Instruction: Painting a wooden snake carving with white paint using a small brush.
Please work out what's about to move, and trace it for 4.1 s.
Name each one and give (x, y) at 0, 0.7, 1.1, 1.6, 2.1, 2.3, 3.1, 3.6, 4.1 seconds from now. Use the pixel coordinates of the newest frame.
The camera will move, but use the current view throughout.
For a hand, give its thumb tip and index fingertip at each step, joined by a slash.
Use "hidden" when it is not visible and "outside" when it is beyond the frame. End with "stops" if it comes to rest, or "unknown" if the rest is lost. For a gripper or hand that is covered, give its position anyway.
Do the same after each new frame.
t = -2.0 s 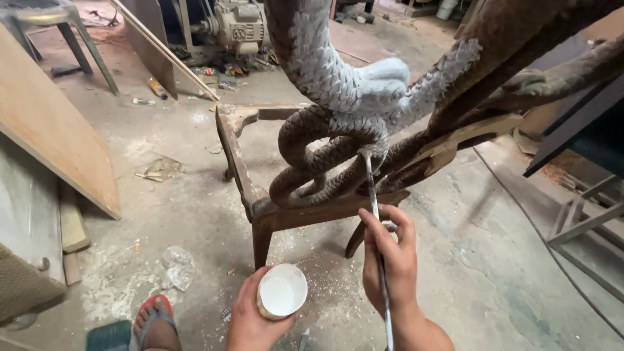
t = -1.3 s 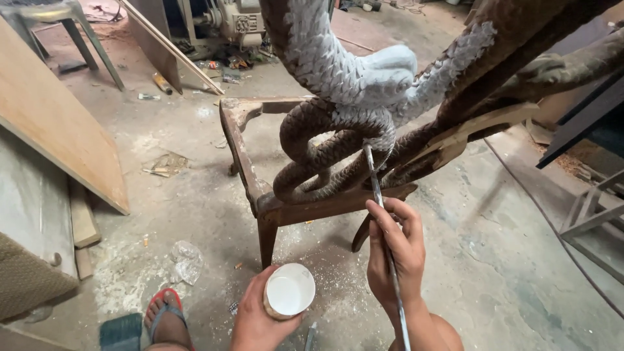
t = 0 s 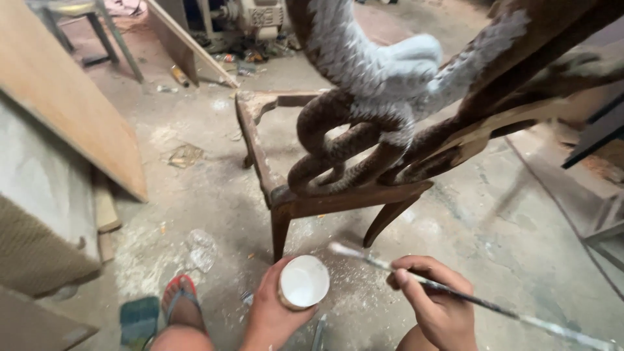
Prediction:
paper cup of white paint: (303, 283) (306, 284) (307, 285) (305, 284) (305, 283) (304, 283) (305, 285) (295, 294) (298, 308)
long thin paintbrush: (458, 293) (429, 272) (455, 276) (405, 254) (387, 252) (385, 251) (400, 258) (409, 301) outside
left hand: (312, 310)/(290, 261) (313, 310)/(292, 261) (313, 309)/(293, 262) (313, 309)/(290, 261) (315, 308)/(290, 261) (314, 308)/(291, 260) (314, 309)/(291, 261) (307, 319)/(282, 270) (315, 334)/(287, 286)
right hand: (398, 278)/(394, 266) (384, 270)/(377, 274) (418, 265)/(408, 258) (387, 236)/(394, 210) (374, 227)/(381, 202) (372, 229)/(379, 202) (384, 230)/(391, 202) (389, 294)/(382, 288) outside

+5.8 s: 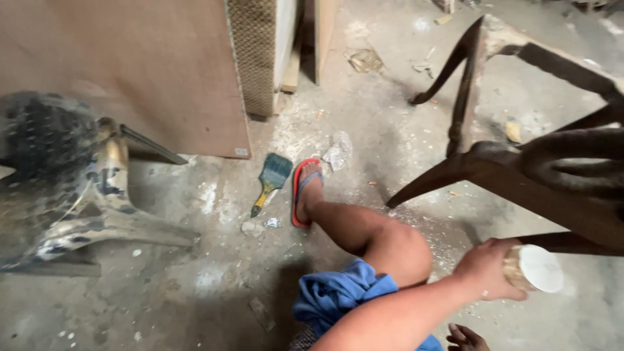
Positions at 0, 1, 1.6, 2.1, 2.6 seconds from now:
paper cup of white paint: (533, 269) (460, 235) (442, 257) (474, 252) (485, 264)
long thin paintbrush: hidden (493, 280) (497, 278) (500, 276) (512, 289)
blue cloth: (346, 297) (346, 297) (346, 297) (366, 270) (335, 286)
left hand: (520, 299)/(519, 243) (463, 263)/(460, 217) (432, 285)/(439, 236) (363, 220)/(365, 219) (273, 331)/(284, 293)
right hand: (453, 325)/(451, 326) (490, 254)/(458, 250) (458, 257)/(435, 248) (488, 247)/(463, 232) (501, 259)/(477, 242)

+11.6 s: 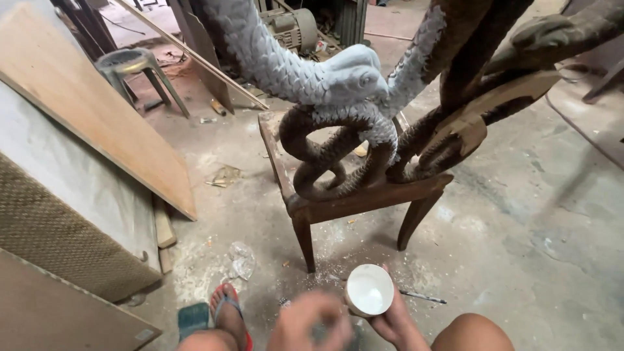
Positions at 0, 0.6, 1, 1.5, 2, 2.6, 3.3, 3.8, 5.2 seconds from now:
paper cup of white paint: (369, 291) (335, 287) (328, 284) (324, 283) stops
long thin paintbrush: (400, 292) (417, 285) (437, 305) (418, 278) (435, 259) (362, 247) (351, 241) (364, 247) (392, 248)
left hand: (337, 313)/(338, 296) (343, 311)/(319, 260) (334, 303)/(308, 260) (327, 304)/(304, 261) (330, 301)/(298, 260) (331, 306)/(300, 264) (333, 308)/(299, 262) (332, 308)/(298, 262) (332, 305)/(303, 263)
right hand: (388, 268)/(359, 272) (399, 263)/(374, 261) (371, 294)/(374, 302) (363, 268)/(363, 285) (421, 254)/(407, 245) (344, 237)/(349, 215) (331, 237)/(340, 213) (340, 237)/(351, 214) (374, 231)/(371, 212)

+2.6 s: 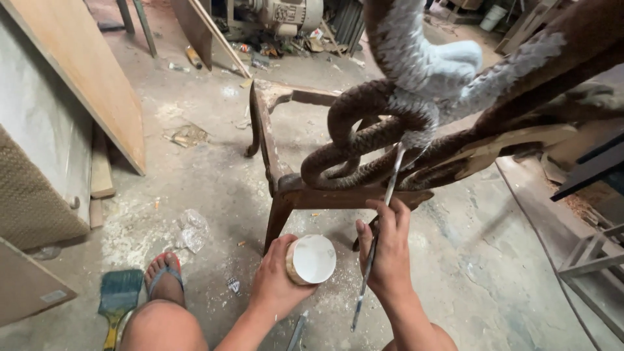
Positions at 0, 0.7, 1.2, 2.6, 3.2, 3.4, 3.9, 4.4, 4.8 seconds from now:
long thin paintbrush: (376, 234) (363, 227) (380, 234) (409, 241) (419, 244) (419, 245) (418, 246) (430, 248) (437, 274)
right hand: (360, 221)/(370, 202) (344, 219)/(359, 198) (359, 221)/(373, 201) (397, 221)/(395, 204) (406, 216)/(401, 197) (406, 217)/(400, 199) (406, 215)/(399, 196) (417, 219)/(409, 199) (385, 263)/(380, 258)

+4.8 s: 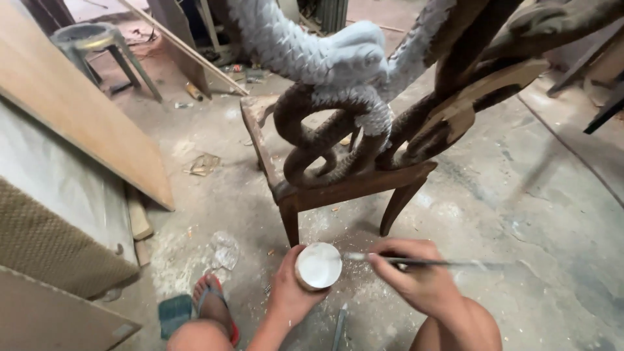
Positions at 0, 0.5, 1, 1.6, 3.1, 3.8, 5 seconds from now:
long thin paintbrush: (424, 261) (421, 253) (438, 243) (445, 222) (427, 226) (443, 227) (445, 218)
right hand: (370, 262)/(366, 257) (379, 252)/(375, 263) (418, 235)/(411, 245) (431, 202)/(424, 187) (411, 208)/(410, 191) (425, 200)/(422, 181) (432, 199)/(425, 184)

